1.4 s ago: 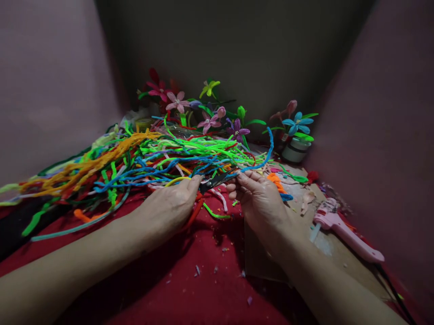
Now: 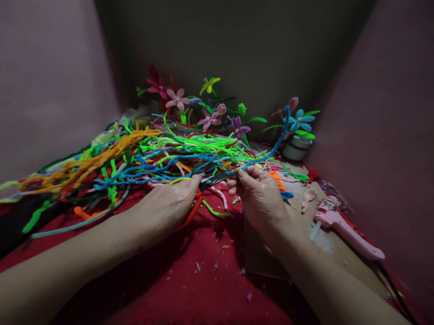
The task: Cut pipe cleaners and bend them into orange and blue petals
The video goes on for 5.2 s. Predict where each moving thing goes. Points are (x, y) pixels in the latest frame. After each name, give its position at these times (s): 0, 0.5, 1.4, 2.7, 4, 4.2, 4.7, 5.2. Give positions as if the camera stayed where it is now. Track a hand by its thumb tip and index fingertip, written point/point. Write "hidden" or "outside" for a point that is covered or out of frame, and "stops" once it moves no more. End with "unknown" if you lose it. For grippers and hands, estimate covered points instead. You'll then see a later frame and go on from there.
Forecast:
red and yellow handled scissors: (203, 184) (198, 180) (177, 179) (196, 173) (202, 180) (202, 181) (203, 181) (189, 158)
long blue pipe cleaner: (254, 162) (253, 162) (255, 172) (232, 175) (253, 173) (252, 172) (251, 172) (242, 172)
left hand: (187, 194)/(201, 183) (192, 191)/(198, 182) (190, 165)/(193, 174) (203, 200)/(201, 183) (188, 195)/(199, 182) (188, 194)/(199, 184) (186, 193)/(198, 185) (193, 178)/(192, 155)
right hand: (236, 170)/(243, 175) (236, 170)/(244, 175) (229, 183)/(237, 181) (226, 177)/(225, 183) (234, 171)/(232, 173) (233, 171)/(231, 173) (234, 171)/(233, 173) (234, 175)/(231, 179)

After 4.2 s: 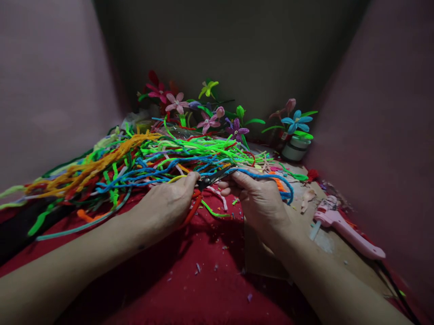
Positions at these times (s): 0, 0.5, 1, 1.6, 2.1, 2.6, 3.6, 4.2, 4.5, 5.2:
red and yellow handled scissors: (201, 182) (202, 183) (188, 161) (197, 174) (203, 177) (190, 166) (197, 173) (197, 174) (196, 171) (203, 183)
long blue pipe cleaner: (250, 173) (249, 173) (240, 173) (215, 189) (216, 194) (217, 194) (189, 211) (213, 189) (223, 177) (234, 171)
left hand: (187, 196)/(198, 186) (186, 195)/(198, 187) (192, 180)/(191, 158) (208, 201)/(209, 187) (208, 205)/(195, 202) (199, 188)/(195, 172) (216, 196)/(214, 183) (209, 194)/(206, 182) (194, 196)/(201, 175) (184, 192)/(197, 182)
right hand: (231, 173)/(229, 175) (232, 173)/(230, 174) (232, 176)/(229, 180) (223, 176)/(220, 181) (251, 159)/(246, 163) (243, 161)/(243, 164) (218, 184)/(218, 184) (225, 175)/(220, 180) (236, 163)/(236, 169) (245, 162)/(249, 166)

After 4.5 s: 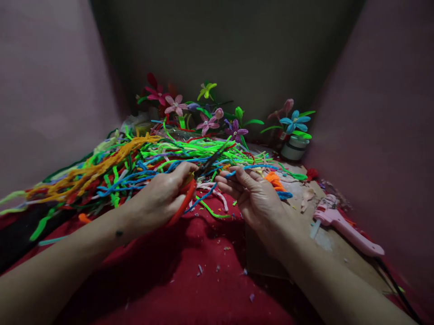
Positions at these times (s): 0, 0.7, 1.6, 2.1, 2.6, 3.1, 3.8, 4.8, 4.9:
red and yellow handled scissors: (197, 173) (204, 184) (206, 185) (206, 189) (207, 191) (198, 172) (199, 175) (213, 193) (215, 195)
long blue pipe cleaner: (224, 179) (234, 172) (234, 173) (233, 174) (233, 174) (225, 183) (212, 187) (227, 179) (234, 177)
left hand: (195, 197)/(202, 177) (185, 194)/(197, 184) (190, 198)/(205, 181) (193, 201)/(206, 188) (198, 201)/(206, 190) (203, 190)/(203, 175) (212, 201)/(204, 183) unknown
right hand: (236, 164)/(236, 170) (245, 163)/(249, 167) (241, 169)/(240, 168) (239, 170)/(238, 171) (237, 170)/(239, 172) (227, 176)/(230, 182) (226, 177)/(227, 186) (224, 181)/(225, 183) (226, 179)/(229, 182)

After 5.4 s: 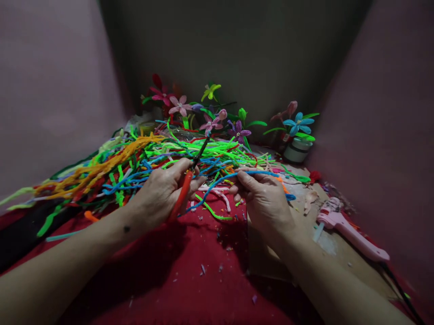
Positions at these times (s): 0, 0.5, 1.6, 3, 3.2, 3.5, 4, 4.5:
red and yellow handled scissors: (192, 168) (204, 184) (207, 187) (202, 176) (205, 180) (209, 184) (207, 183) (204, 182)
long blue pipe cleaner: (227, 176) (237, 172) (239, 172) (220, 189) (221, 185) (221, 185) (229, 181) (231, 179)
left hand: (203, 183)/(199, 181) (189, 196)/(198, 187) (192, 199)/(202, 190) (218, 197)/(211, 178) unknown
right hand: (238, 173)/(238, 174) (241, 169)/(240, 171) (240, 172)/(241, 174) (222, 189)/(221, 190) (222, 189)/(220, 191) (228, 182)/(228, 186) (234, 177)/(236, 180) (236, 175)/(236, 179)

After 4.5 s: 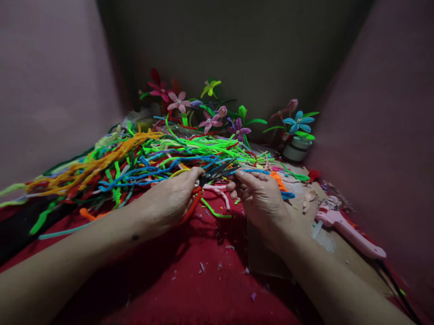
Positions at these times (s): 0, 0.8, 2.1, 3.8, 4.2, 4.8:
red and yellow handled scissors: (203, 180) hidden (204, 186) (205, 189) (205, 185) (199, 173)
long blue pipe cleaner: (231, 176) (215, 195) (210, 200) (207, 202) (207, 202) (202, 208)
right hand: (236, 172)/(236, 176) (236, 172)/(241, 174) (238, 172)/(246, 173) (236, 174)/(241, 175) (236, 173)/(241, 175) (225, 181)/(226, 186)

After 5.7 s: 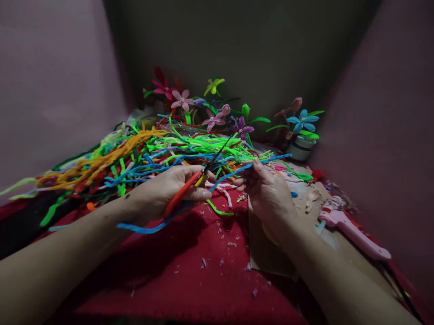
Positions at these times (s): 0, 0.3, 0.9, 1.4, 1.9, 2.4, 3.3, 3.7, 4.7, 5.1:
red and yellow handled scissors: (203, 172) (203, 170) (204, 173) (206, 173) (203, 170) (206, 170) (205, 173) (205, 174) (192, 176) (195, 183)
long blue pipe cleaner: (213, 188) (213, 188) (217, 188) (221, 186) (220, 188) (224, 183) (233, 178) (239, 174) (292, 168) (273, 170)
left hand: (214, 198)/(216, 184) (217, 196)/(218, 185) (217, 198)/(215, 178) (220, 200)/(214, 175) stops
right hand: (248, 161)/(243, 167) (218, 187)/(218, 190) (222, 183)/(222, 186) (220, 187)/(218, 186) (221, 187)/(220, 186) (216, 195)/(212, 194) (218, 186)/(219, 197) (218, 186)/(217, 191) (240, 166)/(241, 172) (235, 173)/(235, 178)

